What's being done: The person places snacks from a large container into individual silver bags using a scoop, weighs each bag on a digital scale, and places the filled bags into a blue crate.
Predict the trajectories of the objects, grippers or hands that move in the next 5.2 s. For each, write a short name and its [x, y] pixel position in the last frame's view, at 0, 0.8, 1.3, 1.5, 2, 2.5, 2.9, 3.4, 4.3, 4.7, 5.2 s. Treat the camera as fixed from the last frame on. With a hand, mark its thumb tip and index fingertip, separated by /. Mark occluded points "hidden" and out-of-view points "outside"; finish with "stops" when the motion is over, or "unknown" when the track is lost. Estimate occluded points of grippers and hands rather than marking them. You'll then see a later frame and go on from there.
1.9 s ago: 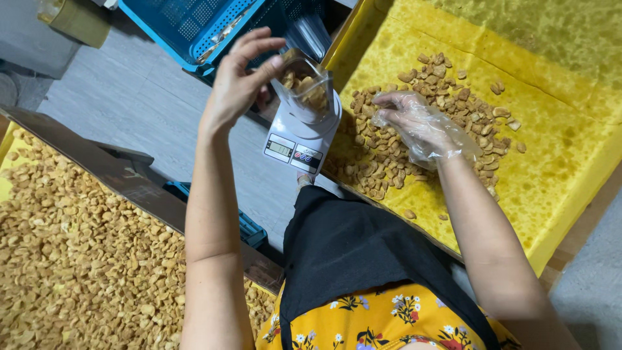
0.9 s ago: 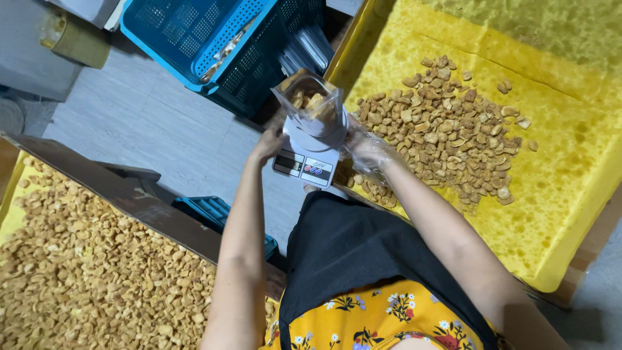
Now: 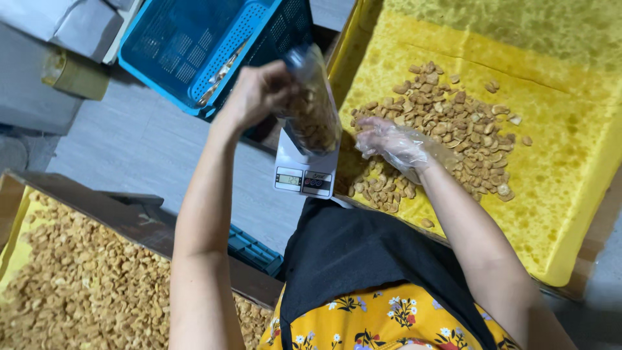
silver snack pouch with clear front: [309, 105] [413, 36] [433, 43] [431, 39] [407, 49] [439, 55] [449, 47] [484, 82] [453, 182] [452, 179] [441, 176]
left hand: [296, 90]/[291, 85] [405, 84]/outside [422, 101]/[387, 29] [416, 103]/[384, 39] [392, 111]/[367, 56] [413, 114]/[399, 55] [424, 114]/[402, 37] [419, 144]/[414, 78] [422, 129]/[423, 107] [413, 140]/[416, 132] [418, 124]/[416, 110]
right hand: [362, 140]/[357, 121] [429, 104]/[415, 92] [435, 156]/[434, 156] [425, 145]/[422, 144] [427, 122]/[419, 118] [567, 26]/outside outside [589, 122]/[587, 55] [494, 151]/[458, 120] [536, 165]/[469, 119] [465, 132]/[456, 113]

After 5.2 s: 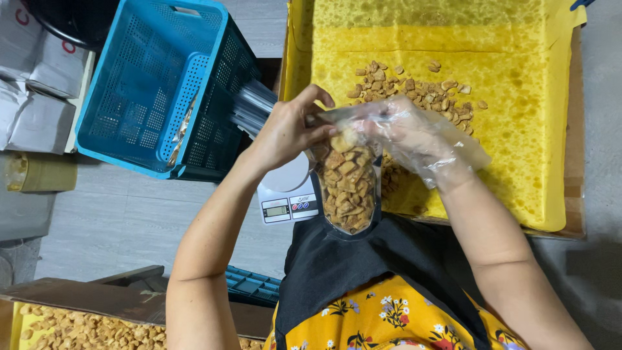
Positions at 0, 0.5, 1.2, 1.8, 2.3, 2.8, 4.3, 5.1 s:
silver snack pouch with clear front: [347, 175] [338, 176] [313, 180] [87, 60] [168, 64] [203, 79] hidden hidden
silver snack pouch with clear front: hidden hidden hidden hidden hidden hidden [246, 128] [388, 97]
left hand: [333, 127]/[328, 115] [348, 122]/[338, 119] [276, 147]/[264, 128] [65, 63]/[60, 35] [159, 66]/[156, 50] [197, 82]/[195, 74] [240, 120]/[243, 121] [374, 129]/[381, 120]
right hand: [364, 125]/[356, 109] [353, 122]/[346, 117] [314, 130]/[308, 125] [91, 19]/[82, 23] [165, 41]/[160, 39] [190, 54]/[189, 56] [358, 138]/[355, 133] [392, 130]/[386, 123]

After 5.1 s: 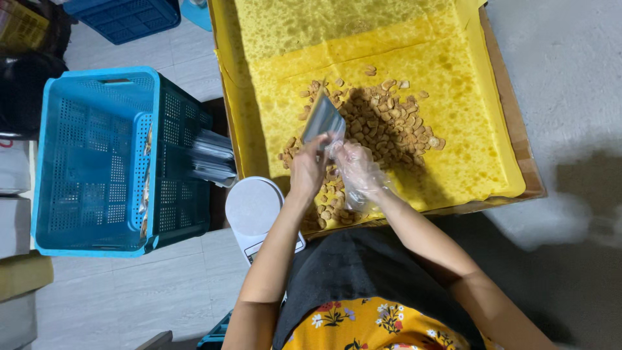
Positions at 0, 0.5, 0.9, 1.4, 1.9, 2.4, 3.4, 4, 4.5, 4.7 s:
silver snack pouch with clear front: [324, 122] [307, 133] [318, 141] [323, 134] [330, 151] [327, 141] [326, 124] [273, 130] [274, 131] [280, 139]
left hand: [320, 153]/[324, 144] [328, 158]/[332, 145] [314, 164]/[296, 129] [300, 152]/[275, 125] [282, 153]/[278, 151] [282, 141]/[280, 135] [304, 139]/[322, 121] [263, 148]/[262, 114] [264, 149]/[264, 117] [269, 156]/[270, 125]
right hand: [336, 150]/[330, 144] [335, 156]/[338, 159] [327, 141]/[329, 144] [337, 137]/[332, 143] [366, 150]/[366, 140] [366, 150]/[362, 162] [329, 130]/[317, 113] [304, 94]/[301, 66] [304, 150]/[288, 146] [307, 158]/[295, 151]

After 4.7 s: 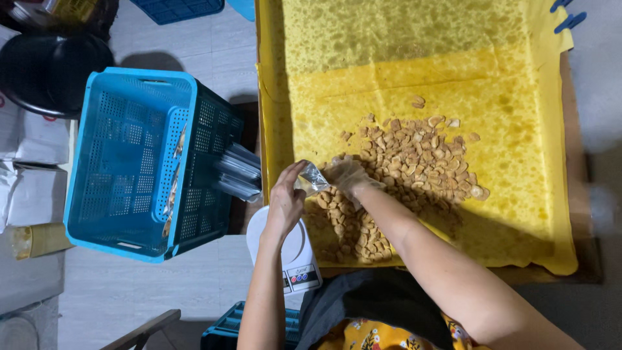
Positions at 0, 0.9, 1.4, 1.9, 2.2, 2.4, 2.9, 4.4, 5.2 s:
silver snack pouch with clear front: [313, 177] [371, 176] [310, 164] [319, 179] [342, 186] [378, 196] [390, 187] [365, 190] [397, 193]
left hand: [298, 193]/[305, 161] [373, 195]/[360, 157] [300, 186]/[294, 144] [314, 197]/[311, 160] [334, 205]/[334, 166] [381, 212]/[370, 171] [393, 204]/[386, 167] [361, 208]/[360, 171] [384, 201]/[392, 173]
right hand: [334, 185]/[322, 174] [395, 156]/[392, 139] [351, 178]/[347, 159] [356, 209]/[348, 187] [389, 195]/[386, 176] [445, 168]/[424, 162] [462, 181]/[436, 155] [439, 196]/[426, 166] [477, 185]/[437, 160]

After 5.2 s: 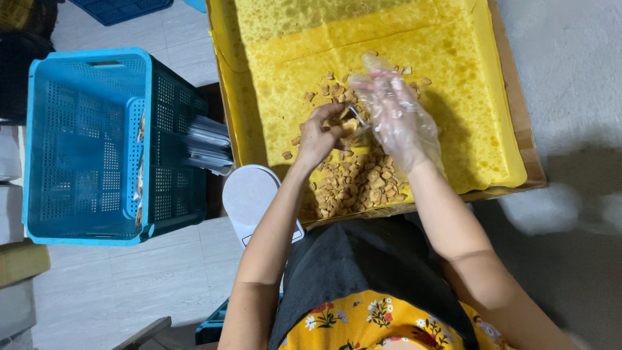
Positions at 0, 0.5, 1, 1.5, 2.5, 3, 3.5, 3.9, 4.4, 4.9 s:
silver snack pouch with clear front: [350, 124] [325, 150] [322, 143] [334, 142] [334, 145] [328, 146] [331, 150] [333, 148] [294, 159] [193, 214]
left hand: [339, 133]/[342, 107] [313, 149]/[320, 130] [309, 142]/[313, 120] [327, 144]/[329, 115] [316, 149]/[329, 124] [311, 153]/[321, 128] [313, 161]/[327, 132] [314, 155]/[327, 131] [269, 169]/[279, 143] [173, 222]/[169, 197]
right hand: [413, 93]/[376, 80] [382, 169]/[389, 155] [367, 195]/[358, 172] [354, 141]/[343, 119] [409, 119]/[403, 115] [396, 172]/[381, 152] [384, 150]/[382, 146] [387, 147]/[380, 137] [351, 143]/[346, 129] [333, 152]/[329, 147]

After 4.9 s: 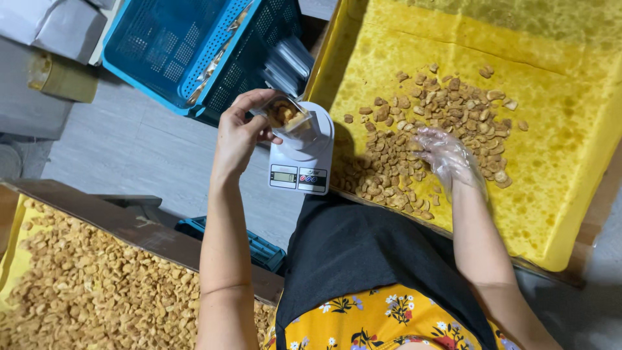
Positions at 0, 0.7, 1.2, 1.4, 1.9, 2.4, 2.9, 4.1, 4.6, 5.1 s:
silver snack pouch with clear front: [292, 122] [286, 123] [286, 123] [286, 123] [304, 125] [372, 137] [394, 162] [369, 163] [307, 128] outside
left hand: [267, 119]/[276, 95] [248, 105]/[253, 110] [246, 114]/[227, 79] [259, 132]/[238, 90] [294, 141]/[286, 130] [368, 81]/[347, 81] [397, 108]/[384, 108] [338, 114]/[329, 110] [285, 98]/[294, 89] outside
right hand: [426, 141]/[423, 134] [414, 142]/[412, 136] [299, 90]/[294, 71] [307, 89]/[302, 83] [421, 170]/[427, 148] [424, 105]/[404, 69] [417, 109]/[419, 96] [392, 107]/[388, 102] [318, 81]/[312, 76] outside

